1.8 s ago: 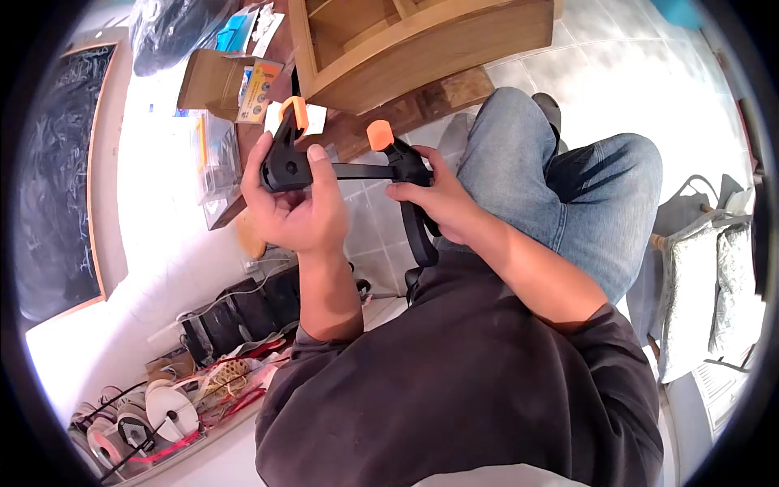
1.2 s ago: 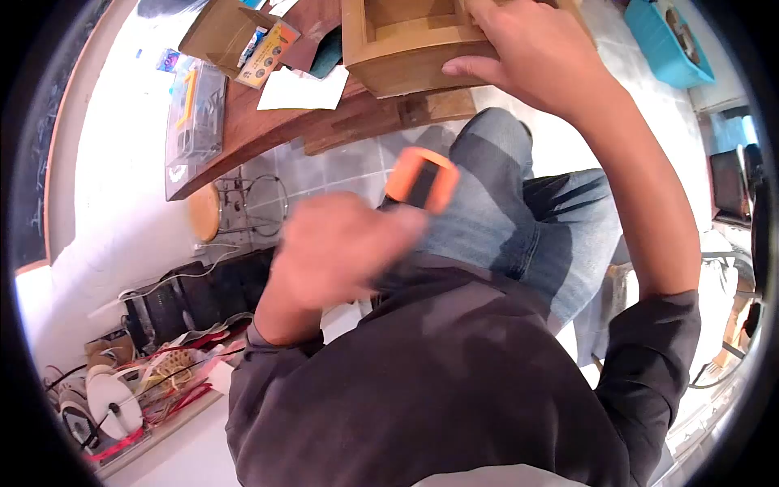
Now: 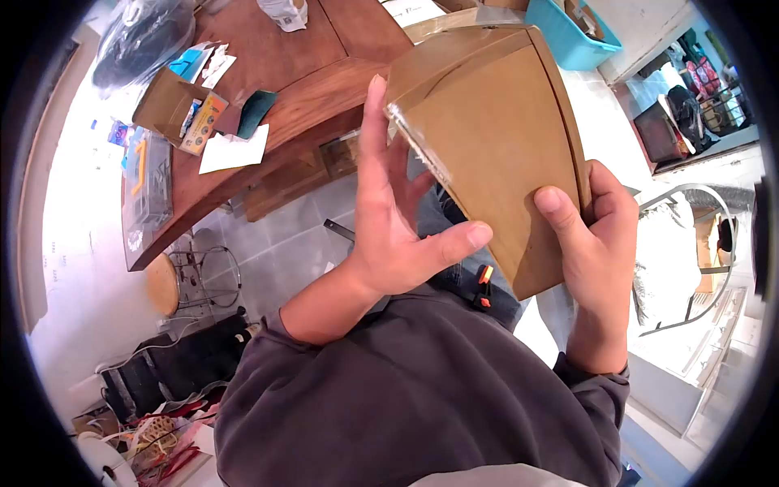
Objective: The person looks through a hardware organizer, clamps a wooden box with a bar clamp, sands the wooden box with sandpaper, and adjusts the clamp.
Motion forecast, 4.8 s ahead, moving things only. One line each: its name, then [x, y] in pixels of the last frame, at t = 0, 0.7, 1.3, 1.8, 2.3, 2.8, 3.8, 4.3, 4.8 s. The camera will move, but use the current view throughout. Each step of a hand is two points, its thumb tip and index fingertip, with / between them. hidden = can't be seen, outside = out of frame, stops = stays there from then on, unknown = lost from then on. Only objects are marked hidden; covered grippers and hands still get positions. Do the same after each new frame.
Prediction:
wooden box with compartments: [497, 152] [475, 150] [482, 155] [480, 207] [511, 270] [498, 271] [511, 290] [501, 282] [511, 282]
maroon and teal sandpaper sheet: [245, 114] [245, 114] [245, 114] [245, 114] [245, 114] [245, 114] [245, 114] [249, 115] [420, 164]
left hand: [488, 234]/[374, 79] [475, 230]/[362, 89] [483, 231]/[372, 93] [475, 221]/[405, 95] [489, 294]/[494, 178] [482, 295]/[484, 211] [461, 320]/[463, 241] [247, 131]/[226, 112] [362, 185]/[406, 179]
right hand: [535, 182]/[551, 195] [521, 197]/[550, 198] [523, 190]/[545, 198] [495, 223]/[501, 224] [532, 288]/[534, 259] [558, 300]/[484, 190] [567, 318]/[557, 219] [563, 290]/[540, 202] [561, 301]/[539, 209]

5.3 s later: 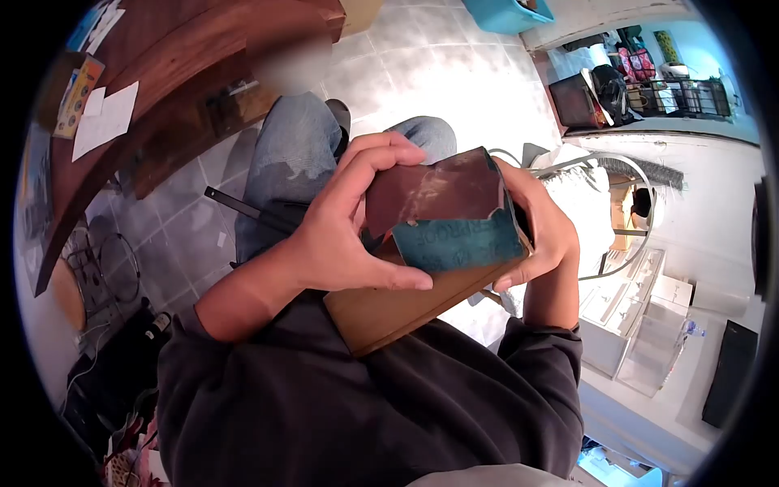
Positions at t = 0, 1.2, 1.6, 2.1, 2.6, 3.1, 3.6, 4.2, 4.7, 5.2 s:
wooden box with compartments: [414, 296] [416, 264] [418, 261] [406, 264] [416, 258] [408, 261] [417, 253] [415, 259] [417, 255] [453, 265]
maroon and teal sandpaper sheet: [446, 212] [413, 125] [398, 154] [397, 129] [367, 182] [419, 114] [383, 172] [416, 148] [385, 170] [383, 72]
left hand: [424, 279]/[424, 148] [432, 159]/[433, 147] [420, 182]/[417, 166] [421, 161]/[418, 156] [410, 207]/[406, 164] [436, 150]/[428, 149] [418, 183]/[415, 159] [431, 173]/[418, 169] [415, 194]/[413, 163] [391, 94]/[392, 72]
right hand: [491, 290]/[458, 179] [481, 278]/[445, 175] [484, 275]/[446, 175] [469, 271]/[430, 173] [486, 266]/[448, 160] [481, 269]/[438, 169] [486, 264]/[450, 162] [484, 270]/[446, 168] [487, 267]/[449, 164] [525, 272]/[497, 165]

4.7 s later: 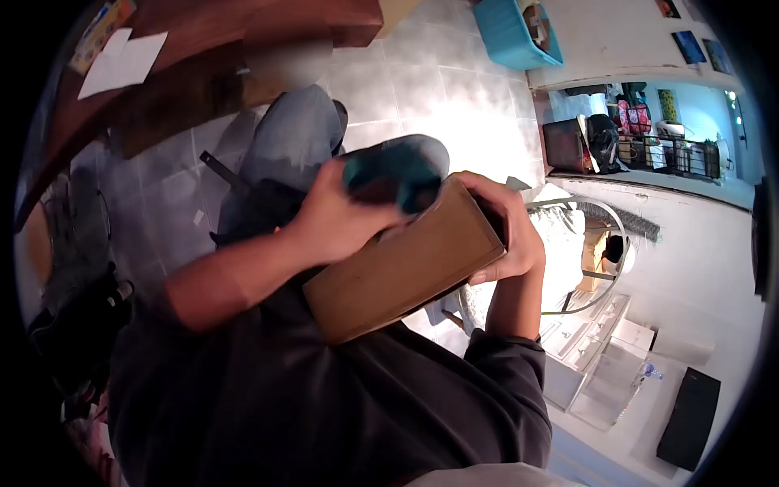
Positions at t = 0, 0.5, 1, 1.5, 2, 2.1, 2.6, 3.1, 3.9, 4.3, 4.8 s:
wooden box with compartments: [408, 264] [440, 279] [468, 287] [470, 285] [467, 280] hidden hidden hidden hidden hidden hidden
maroon and teal sandpaper sheet: [392, 179] [416, 90] [447, 158] [464, 161] hidden hidden hidden hidden hidden hidden hidden
left hand: [418, 207]/[421, 178] [421, 111]/[425, 91] [444, 173]/[455, 156] [464, 187]/[476, 162] [487, 244]/[498, 179] [491, 246]/[508, 203] [499, 158]/[490, 190] [495, 175]/[493, 187] [479, 275]/[507, 204] [471, 259]/[495, 177] [560, 120]/[541, 87]
right hand: [472, 284]/[451, 185] [507, 293]/[495, 194] [524, 258]/[514, 216] [519, 247]/[512, 219] [510, 277]/[503, 205] unknown

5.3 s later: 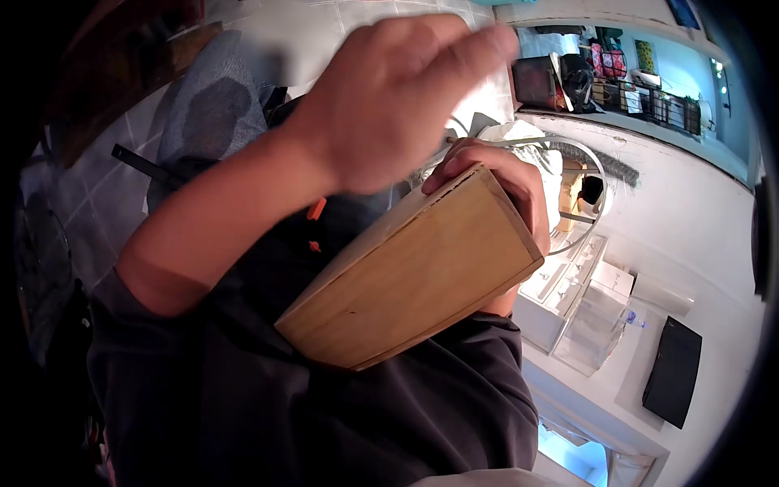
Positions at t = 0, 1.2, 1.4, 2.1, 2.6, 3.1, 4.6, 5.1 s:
maroon and teal sandpaper sheet: hidden hidden hidden hidden hidden hidden [459, 128] [411, 137]
left hand: [501, 49]/[479, 51] [461, 101]/[429, 112] [364, 12]/[380, 117] unknown

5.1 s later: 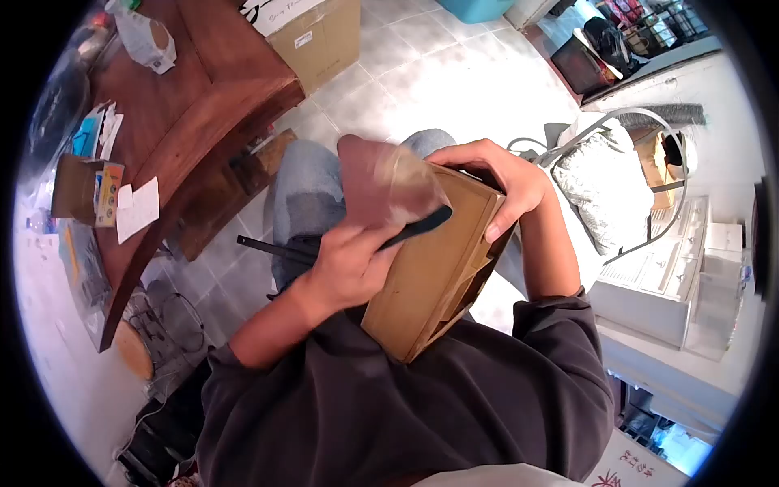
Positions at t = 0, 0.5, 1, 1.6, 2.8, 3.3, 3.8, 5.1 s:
wooden box with compartments: [436, 265] [426, 263] [422, 265] [424, 264] [462, 268] [479, 272] [486, 266] [487, 221]
maroon and teal sandpaper sheet: [392, 189] [366, 170] [402, 132] [374, 197] [179, 125] hidden hidden hidden
left hand: [401, 233]/[401, 223] [389, 206]/[389, 190] [404, 186]/[396, 183] [394, 232]/[397, 212] [237, 141]/[249, 127] [480, 287]/[470, 213] [493, 333]/[471, 216] [476, 296]/[511, 224]
right hand: [488, 241]/[424, 171] [465, 240]/[404, 173] [472, 245]/[410, 177] [469, 241]/[413, 173] [517, 259]/[457, 180] [492, 221]/[492, 188] [491, 246]/[491, 196] [519, 277]/[538, 224]

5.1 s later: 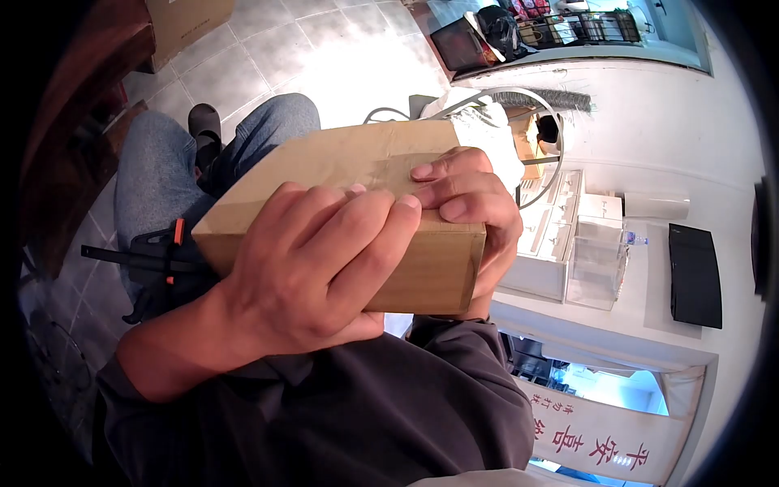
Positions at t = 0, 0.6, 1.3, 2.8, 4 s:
wooden box with compartments: [371, 201] [364, 180] [376, 201] [384, 177] [380, 180]
left hand: [360, 294]/[409, 206] [346, 259]/[381, 175] [344, 277]/[346, 176] [354, 242]/[343, 128] [339, 234]/[325, 118]
right hand: [420, 270]/[444, 204] [388, 260]/[427, 203] [381, 270]/[422, 170] [422, 249]/[455, 121] [431, 196]/[475, 95]

